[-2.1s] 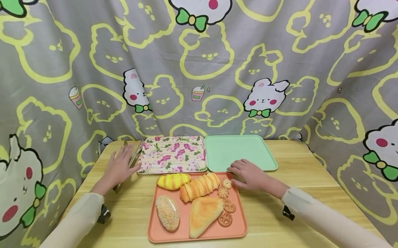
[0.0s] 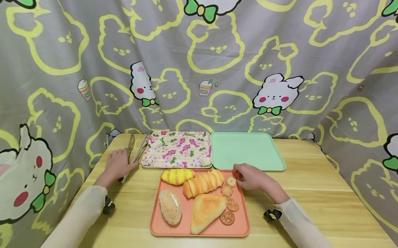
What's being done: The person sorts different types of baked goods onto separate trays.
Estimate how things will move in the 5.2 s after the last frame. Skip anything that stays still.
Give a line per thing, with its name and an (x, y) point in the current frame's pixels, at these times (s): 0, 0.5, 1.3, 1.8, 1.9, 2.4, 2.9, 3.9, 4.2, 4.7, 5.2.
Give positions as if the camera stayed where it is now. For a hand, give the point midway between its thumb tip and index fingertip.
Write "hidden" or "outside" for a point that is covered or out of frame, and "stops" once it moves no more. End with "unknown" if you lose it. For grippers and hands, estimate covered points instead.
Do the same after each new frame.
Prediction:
metal tongs: (134, 155) (133, 153) (137, 141) (159, 136) (165, 139) (186, 160) (192, 172) (192, 175) (192, 174) (192, 169) (186, 146)
long orange striped bread: (203, 183) (203, 183) (203, 183) (203, 183) (203, 183) (203, 183) (203, 183) (203, 184) (203, 183) (204, 177) (203, 149)
left hand: (131, 156) (129, 158) (132, 143) (153, 139) (159, 143) (178, 162) (183, 173) (184, 177) (179, 181) (182, 172) (178, 151)

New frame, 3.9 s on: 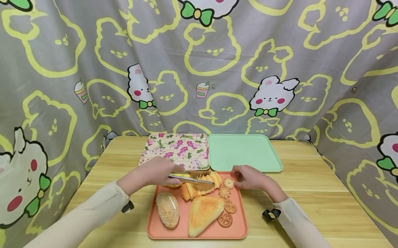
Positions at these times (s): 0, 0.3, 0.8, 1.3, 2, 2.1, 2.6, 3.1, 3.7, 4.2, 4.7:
metal tongs: (190, 177) (190, 176) (189, 171) (183, 147) (157, 124) (153, 125) (145, 132) (146, 140) stops
long orange striped bread: (201, 186) (201, 185) (201, 179) (200, 151) (172, 123) (168, 123) (156, 131) (155, 141) (155, 142) stops
left hand: (181, 179) (177, 183) (179, 175) (175, 153) (147, 131) (143, 130) (136, 136) (137, 148) stops

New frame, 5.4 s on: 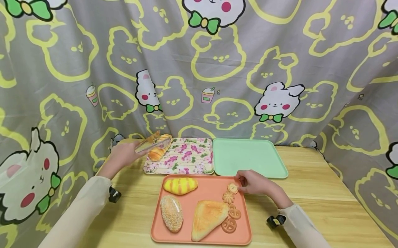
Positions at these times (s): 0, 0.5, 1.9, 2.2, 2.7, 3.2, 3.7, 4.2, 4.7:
metal tongs: (151, 143) (154, 135) (168, 174) (168, 176) (170, 178) (171, 174) (172, 167) (172, 165) (170, 164)
yellow croissant: (180, 185) (180, 185) (180, 185) (180, 185) (180, 184) (182, 180) (185, 171) (186, 169) (184, 167)
left hand: (143, 148) (146, 147) (160, 175) (160, 176) (160, 179) (160, 178) (163, 171) (164, 169) (161, 168)

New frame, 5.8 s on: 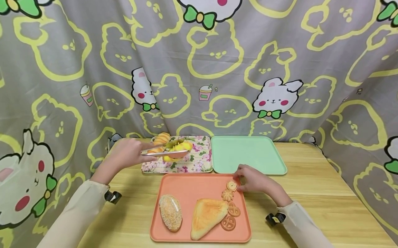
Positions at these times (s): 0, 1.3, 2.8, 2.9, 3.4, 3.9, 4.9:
metal tongs: (164, 149) (163, 142) (162, 142) (161, 142) (157, 153) (158, 169) (153, 192)
left hand: (156, 154) (154, 147) (152, 146) (153, 147) (148, 154) (145, 167) (140, 189)

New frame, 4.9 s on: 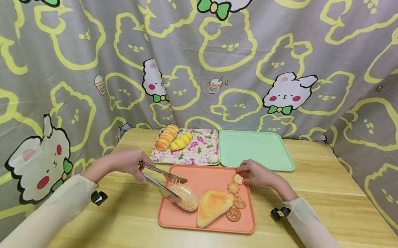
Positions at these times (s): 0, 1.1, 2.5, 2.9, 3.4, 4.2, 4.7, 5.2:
metal tongs: (162, 180) (170, 175) (172, 134) (184, 131) (191, 131) (192, 134) stops
oval sesame bun: (183, 197) (191, 191) (198, 136) (208, 130) (212, 130) (209, 134) stops
left hand: (149, 177) (159, 174) (162, 136) (177, 132) (184, 133) (184, 136) stops

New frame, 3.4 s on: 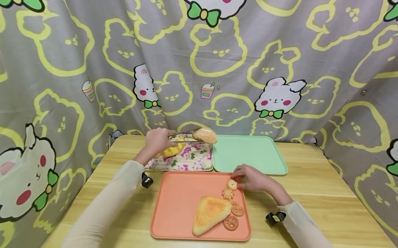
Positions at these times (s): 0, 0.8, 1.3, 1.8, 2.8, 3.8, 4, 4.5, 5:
metal tongs: (184, 136) (185, 140) (185, 140) (184, 140) (183, 141) (179, 147) (181, 158) (187, 184) (189, 189)
oval sesame bun: (205, 136) (202, 139) (200, 138) stops
left hand: (177, 139) (177, 143) (177, 142) (176, 144) (171, 141) (168, 151) (171, 161) (174, 180) (177, 187)

